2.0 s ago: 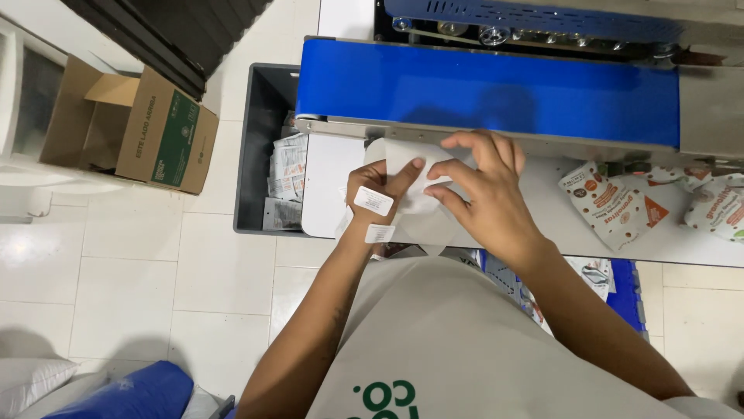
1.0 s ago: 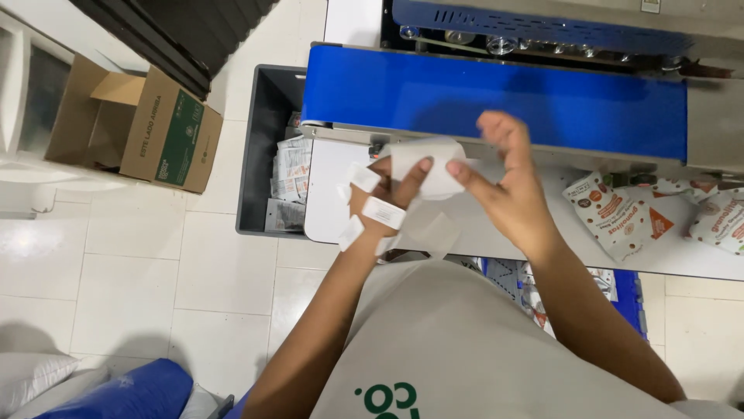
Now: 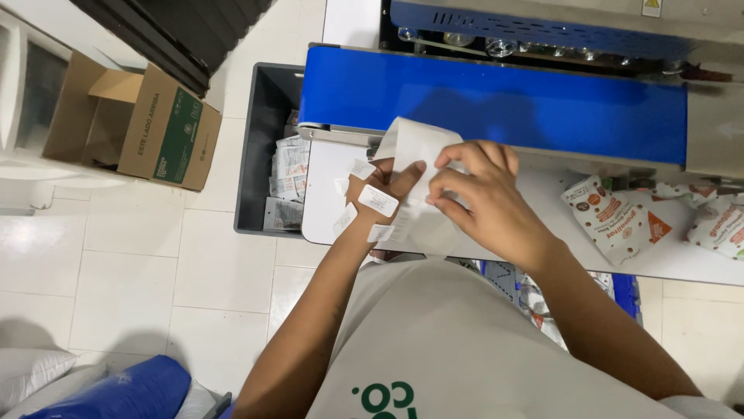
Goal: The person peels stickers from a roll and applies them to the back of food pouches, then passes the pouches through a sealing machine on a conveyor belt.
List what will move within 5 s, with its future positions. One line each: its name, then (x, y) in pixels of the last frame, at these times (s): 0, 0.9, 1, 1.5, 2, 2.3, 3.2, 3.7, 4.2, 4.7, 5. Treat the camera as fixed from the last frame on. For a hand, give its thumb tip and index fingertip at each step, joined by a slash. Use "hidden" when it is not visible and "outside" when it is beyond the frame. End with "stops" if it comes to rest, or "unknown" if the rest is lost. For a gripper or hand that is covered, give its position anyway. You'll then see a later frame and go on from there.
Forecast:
white sticker backing strip: (418, 163) (429, 145) (432, 150) (424, 172) (448, 135) (439, 141) (431, 167) (383, 182) (367, 182) (444, 151) (424, 146)
small white sticker: (381, 234) (380, 223) (372, 228) (387, 225) (384, 215) (382, 207) (383, 221) (383, 219) stops
small white sticker: hidden hidden hidden (426, 182) (384, 240) (363, 235) stops
left hand: (425, 174)/(411, 173) (424, 142)/(416, 162) (418, 145)/(409, 166) (427, 158)/(421, 167) (431, 129)/(424, 139) (421, 123)/(423, 135) (428, 153)/(425, 164) (457, 190)/(471, 182) (440, 177)/(438, 169) (436, 142)/(430, 150) (417, 140)/(411, 153)
right hand: (435, 200)/(440, 198) (440, 185)/(458, 137) (440, 180)/(463, 133) (428, 185)/(437, 183) (387, 245)/(400, 226) (441, 180)/(476, 131) (448, 187)/(454, 184) (426, 198)/(430, 152) (458, 153)/(484, 88) (462, 148)/(506, 99) (422, 178)/(429, 165)

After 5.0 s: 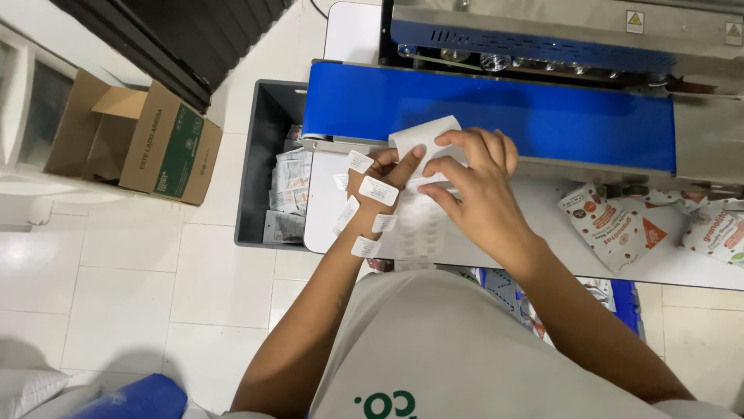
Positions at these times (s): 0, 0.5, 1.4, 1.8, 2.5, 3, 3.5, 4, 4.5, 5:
white sticker backing strip: (423, 157) (399, 163) (442, 200) stops
white granola pouch: (610, 227) (610, 227) (610, 227) (644, 237) (559, 241) (557, 185) (668, 142) (713, 140) (722, 113) (719, 117)
small white sticker: (461, 182) (457, 177) (619, 232) (717, 211) outside outside outside outside outside outside
small white sticker: (385, 222) hidden hidden (624, 244) hidden hidden (643, 195) (704, 200) outside (733, 207)
small white sticker: (366, 247) (340, 234) (472, 266) (602, 249) hidden hidden (622, 206) (685, 208) (733, 209) (711, 221)
left hand: (417, 151)/(411, 163) (383, 159)/(380, 167) (542, 243)/(536, 234) (710, 225)/(691, 207) (580, 226)/(591, 224) (629, 164)/(640, 149) (740, 157)/(702, 143) outside outside outside
right hand: (422, 187)/(428, 175) (457, 184)/(470, 180) (629, 241)/(626, 238) (728, 220)/(726, 220) outside outside outside outside outside outside

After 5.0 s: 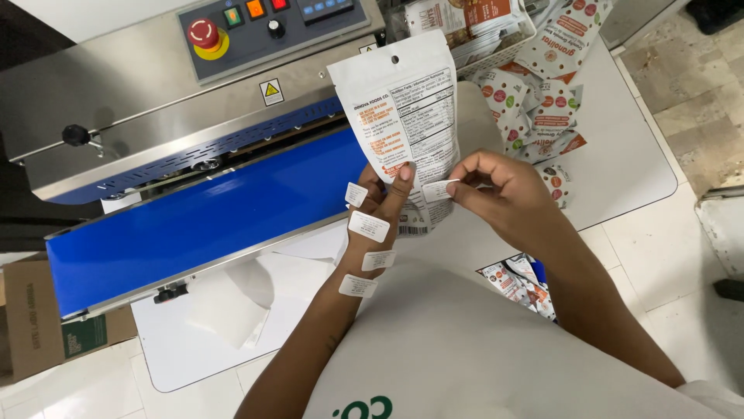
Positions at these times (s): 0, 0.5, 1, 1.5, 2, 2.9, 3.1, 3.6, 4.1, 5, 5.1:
white granola pouch: (402, 130) (404, 133) (402, 135) (401, 129) (402, 129) (414, 122) (420, 124) (448, 128) (404, 127) (312, 162) (312, 162)
white granola pouch: (553, 184) (553, 184) (553, 184) (553, 184) (553, 184) (553, 184) (553, 184) (553, 184) (553, 184) (561, 177) (575, 139)
small white sticker: (437, 191) (440, 190) (442, 189) (438, 186) (438, 186) (442, 174) (440, 176) (463, 169) (420, 165) (327, 201) (327, 201)
small white sticker: (378, 260) (378, 262) (378, 263) (376, 264) (376, 264) (365, 258) (368, 251) (399, 188) (361, 176) (342, 252) (381, 230)
small white sticker: (358, 286) (357, 288) (356, 287) (353, 287) (354, 288) (345, 280) (346, 271) (385, 208) (353, 198) (327, 274) (362, 247)
left hand: (411, 158)/(398, 147) (437, 178)/(402, 146) (438, 189)/(398, 153) (438, 199)/(400, 156) (437, 189)/(402, 156) (412, 172)/(401, 152) (429, 182)/(404, 152) (407, 121)/(413, 127) (361, 111)/(363, 123) (370, 170)/(379, 170) (436, 164)/(449, 169)
right hand: (449, 190)/(450, 185) (454, 194)/(453, 191) (454, 193)/(453, 189) (454, 192)/(453, 188) (448, 191)/(450, 185) (459, 170)/(479, 123) (453, 165)/(472, 116) (464, 92)/(461, 115) (403, 81)/(408, 103) (575, 179)/(584, 185) (579, 175)/(589, 178)

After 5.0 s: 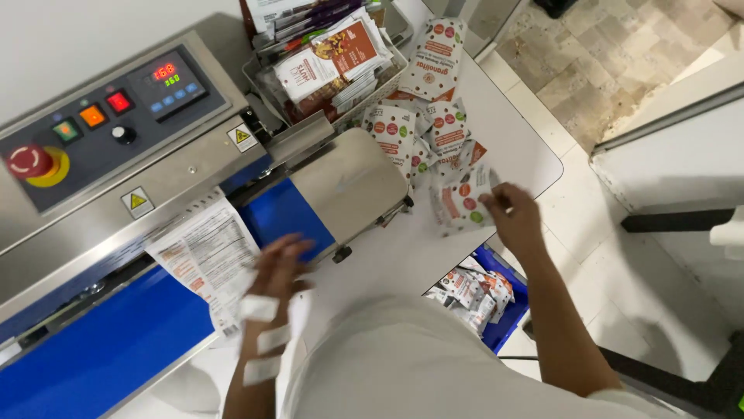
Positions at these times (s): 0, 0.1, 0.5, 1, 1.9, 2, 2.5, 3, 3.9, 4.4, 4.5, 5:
white granola pouch: (463, 198) (458, 172) (340, 234) (321, 244) (279, 235) (281, 235) (277, 239) (274, 240) (276, 243) (275, 243) (274, 244) (285, 239)
small white sticker: (273, 339) (302, 312) (295, 325) (270, 335) (334, 282) (337, 273) (327, 274) stops
small white sticker: (262, 370) (286, 337) (283, 355) (257, 366) (269, 381) (268, 386) stops
left hand: (279, 245)/(291, 239) (337, 232)/(356, 225) (313, 204)/(329, 229) (287, 220)/(314, 229) (287, 248)/(284, 235) (288, 250)/(285, 235) (291, 257)/(287, 241) (298, 259)/(290, 241) (293, 256)/(295, 244) (308, 261)/(294, 243) (316, 265)/(296, 245) (320, 268)/(297, 245)
right hand: (474, 197)/(483, 200) (470, 203)/(480, 204) (381, 261)/(387, 211) (354, 288)/(345, 260) (347, 279)/(349, 279) (346, 265)/(351, 268) (334, 264)/(342, 266) (332, 263)/(339, 265) (333, 263)/(342, 265) (333, 262)/(341, 264) (333, 262)/(341, 263) (334, 261)/(352, 205)

